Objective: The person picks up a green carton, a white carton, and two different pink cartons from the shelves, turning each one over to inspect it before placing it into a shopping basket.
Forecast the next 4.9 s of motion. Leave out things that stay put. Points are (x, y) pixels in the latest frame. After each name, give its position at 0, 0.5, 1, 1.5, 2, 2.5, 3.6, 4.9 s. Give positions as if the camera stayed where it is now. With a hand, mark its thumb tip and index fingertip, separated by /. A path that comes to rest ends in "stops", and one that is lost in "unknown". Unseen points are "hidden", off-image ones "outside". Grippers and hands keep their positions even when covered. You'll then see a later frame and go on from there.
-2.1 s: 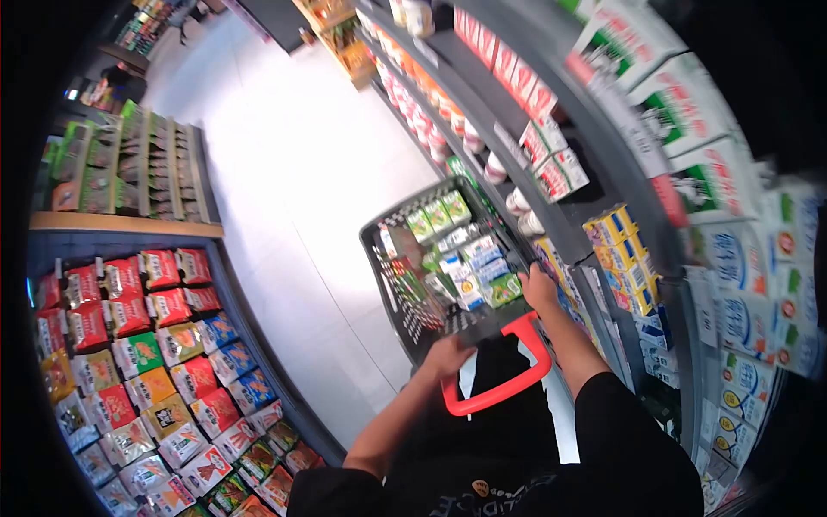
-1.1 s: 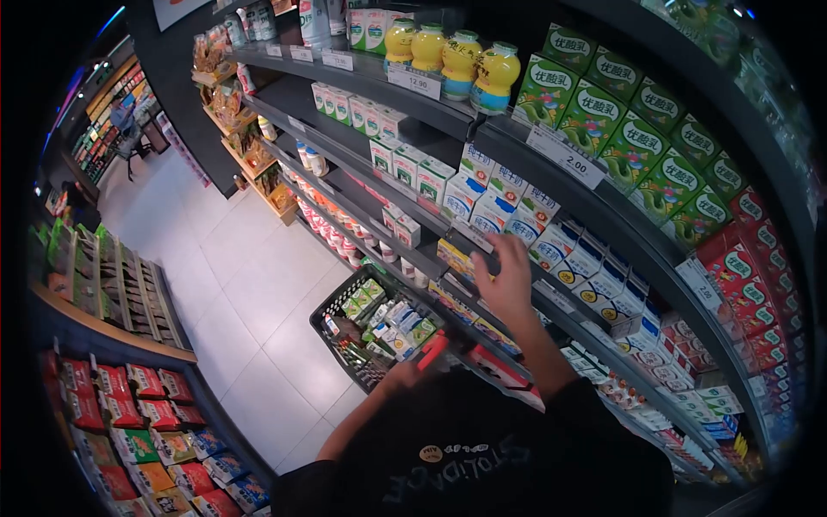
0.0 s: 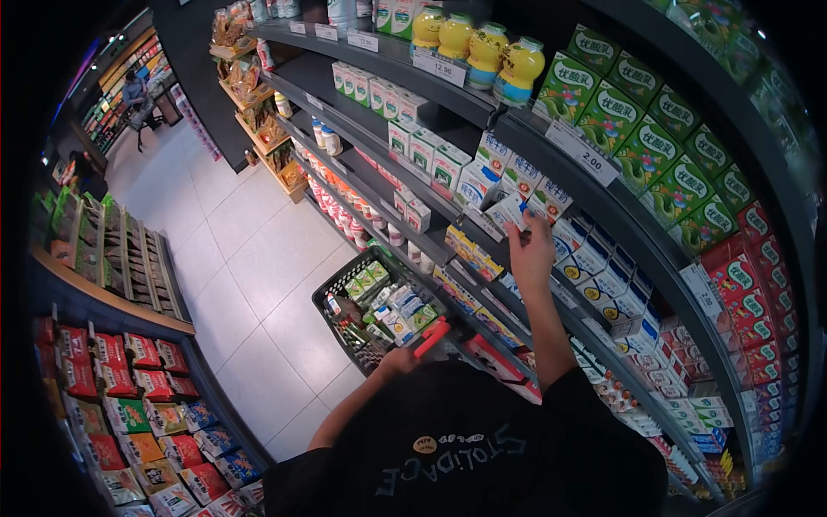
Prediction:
dark shopping basket with red handle: (380, 310) (380, 311) (366, 302) stops
white milk carton with blue lettering: (507, 215) (517, 221) (468, 255) (438, 297) (420, 291) (402, 288) (384, 297) (382, 307)
left hand: (423, 361)/(411, 359) (423, 359)/(414, 358) (410, 305)/(414, 291) (429, 340)/(401, 304) (416, 335)/(384, 300) (403, 329)/(361, 280) (349, 324)/(374, 305) (379, 314)/(381, 297)
right hand: (509, 225)/(523, 216) (523, 236)/(538, 224) (502, 255)/(501, 242) (468, 280)/(460, 267) (445, 273)/(433, 261) (431, 269)/(423, 259) (405, 259)/(388, 255) (382, 274)/(368, 273)

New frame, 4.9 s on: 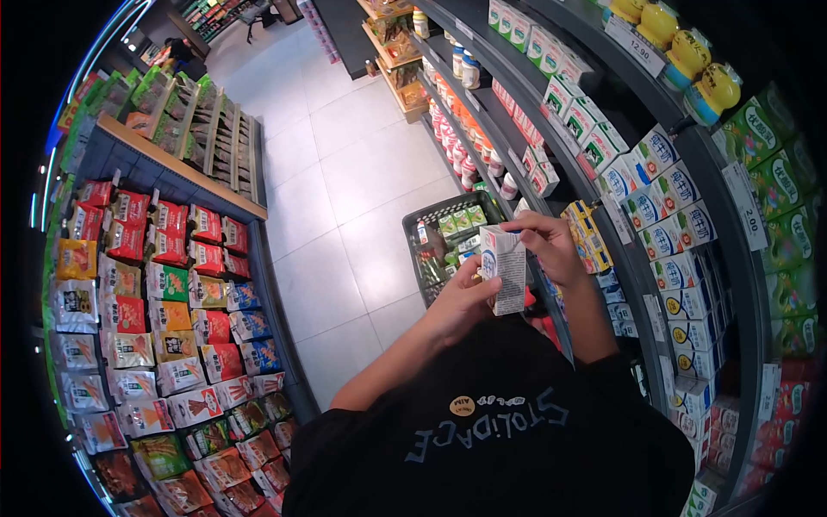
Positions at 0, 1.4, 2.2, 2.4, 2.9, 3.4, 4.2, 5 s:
dark shopping basket with red handle: (457, 246) (468, 231) (474, 228) (468, 229) (467, 247) (475, 259) (478, 261) (482, 260)
white milk carton with blue lettering: (503, 269) (454, 281) (471, 270) stops
left hand: (501, 278)/(503, 257) (462, 285)/(447, 283) (483, 278)/(469, 277) (478, 286)/(472, 287) (397, 352)/(394, 354) (421, 404)/(419, 406) (441, 407)/(438, 408) (450, 395)/(445, 396)
right hand: (519, 235)/(503, 228) (491, 300)/(501, 299) (496, 295)/(505, 296) (494, 297)/(504, 300) (492, 304)/(504, 306) stops

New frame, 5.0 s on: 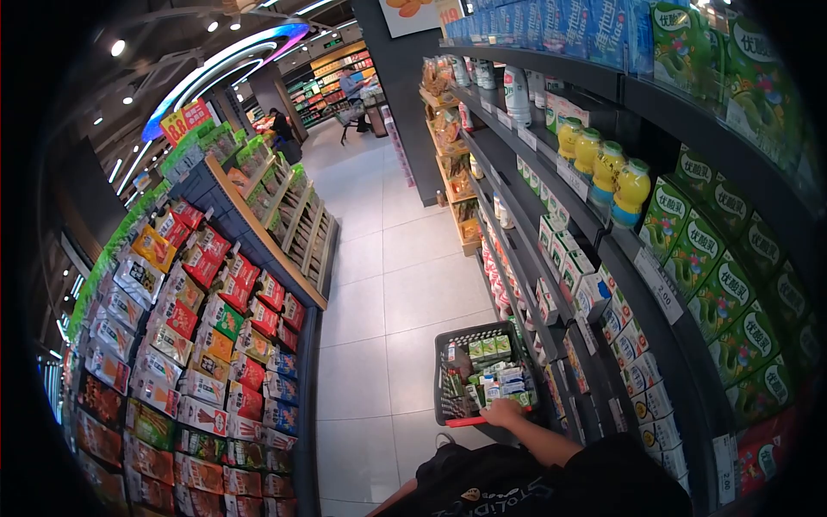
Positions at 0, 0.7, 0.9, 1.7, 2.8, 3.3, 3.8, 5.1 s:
dark shopping basket with red handle: (486, 374) (487, 376) (487, 377) (478, 374) (491, 395) (496, 411) (500, 425) (492, 433)
white milk carton with blue top and gold seal: hidden (669, 497) (669, 497) (669, 497) (669, 497) (667, 499) (665, 500) (638, 502)
left hand: (428, 478)/(425, 480) (423, 475)/(429, 474) (419, 453)/(429, 462) (496, 425)/(482, 423) (492, 439)/(485, 433) (492, 453)/(485, 445) (494, 471)/(486, 463) (499, 481)/(494, 464)
right hand: (482, 410)/(498, 410) (490, 418)/(505, 402) (498, 427)/(512, 404) (536, 429)/(540, 416) (649, 516)/(665, 512) (653, 510)/(680, 504) (653, 512)/(678, 505) (634, 515)/(661, 498)

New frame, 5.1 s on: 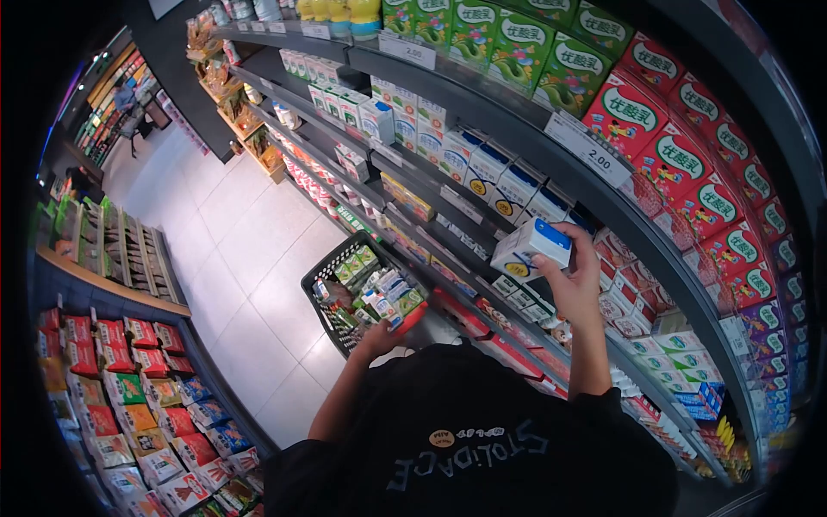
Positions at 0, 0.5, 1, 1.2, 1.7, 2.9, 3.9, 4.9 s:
white milk carton with blue top and gold seal: (531, 249) (435, 296) (437, 320) (440, 325) (443, 326) (403, 330) (408, 330) (382, 282)
left hand: (405, 337)/(391, 326) (440, 347)/(423, 327) (448, 366)/(426, 353) (450, 371)/(429, 355) (452, 380)/(430, 351) (386, 321)/(427, 309) (385, 327)/(428, 309) (396, 305)/(399, 289)
right hand: (535, 257)/(550, 229) (455, 235)/(414, 243) (444, 261)/(400, 275) (449, 266)/(406, 279) (452, 269)/(415, 282) (446, 295)/(417, 277) (444, 297)/(418, 286) (397, 269)/(388, 259)

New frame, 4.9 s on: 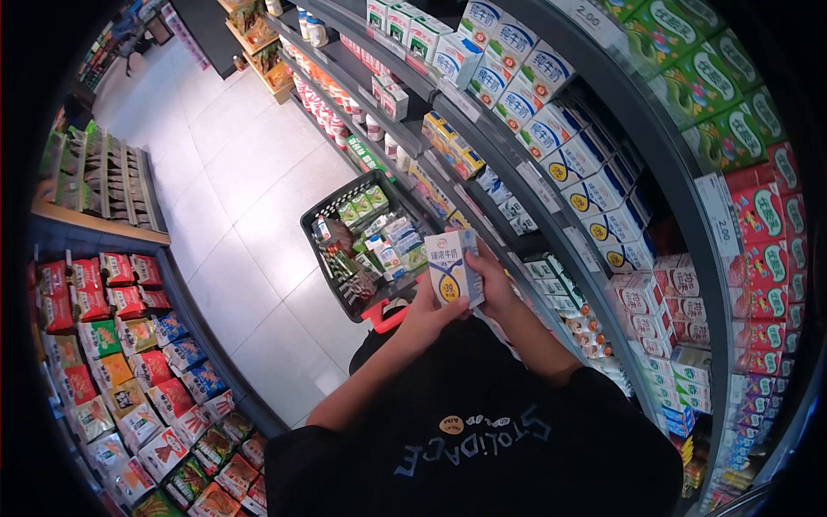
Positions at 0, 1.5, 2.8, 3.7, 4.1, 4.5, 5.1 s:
dark shopping basket with red handle: (368, 243) (369, 230) (378, 234) (399, 260) (401, 264) (408, 267) (664, 451)
white milk carton with blue top and gold seal: (452, 269) (372, 204) (381, 215) hidden hidden hidden hidden
left hand: (463, 297)/(458, 272) (377, 209)/(376, 215) (440, 297)/(426, 315) (438, 302)/(417, 298) stops
right hand: (466, 252)/(451, 234) (428, 232)/(437, 240) (439, 268)/(436, 278) (545, 318)/(530, 317) (705, 379)/(718, 372) (698, 375)/(716, 369) (694, 366)/(707, 354)

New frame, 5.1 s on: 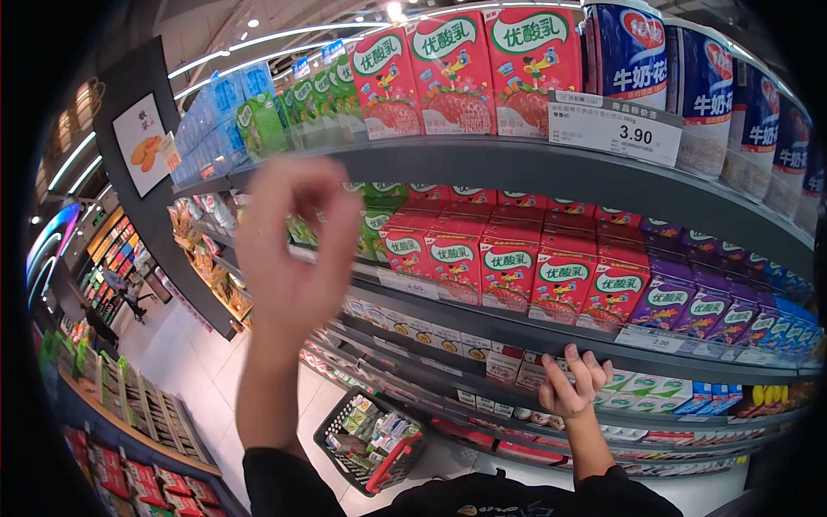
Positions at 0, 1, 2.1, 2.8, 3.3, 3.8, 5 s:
pink yogurt drink carton: (385, 84) (385, 84) (315, 225) (449, 431) (448, 430) (442, 435) (436, 434)
left hand: (350, 198)/(337, 174) (396, 45)/(383, 34) (226, 238)/(240, 193) (417, 423)/(422, 391) (443, 440)/(426, 389) (441, 437)/(422, 396) (385, 430)/(421, 409)
right hand: (549, 379)/(546, 359) (549, 379)/(546, 361) (549, 387)/(547, 371) (486, 461)/(458, 418) (478, 461)/(461, 418) (471, 466)/(460, 420) (446, 458)/(452, 428)

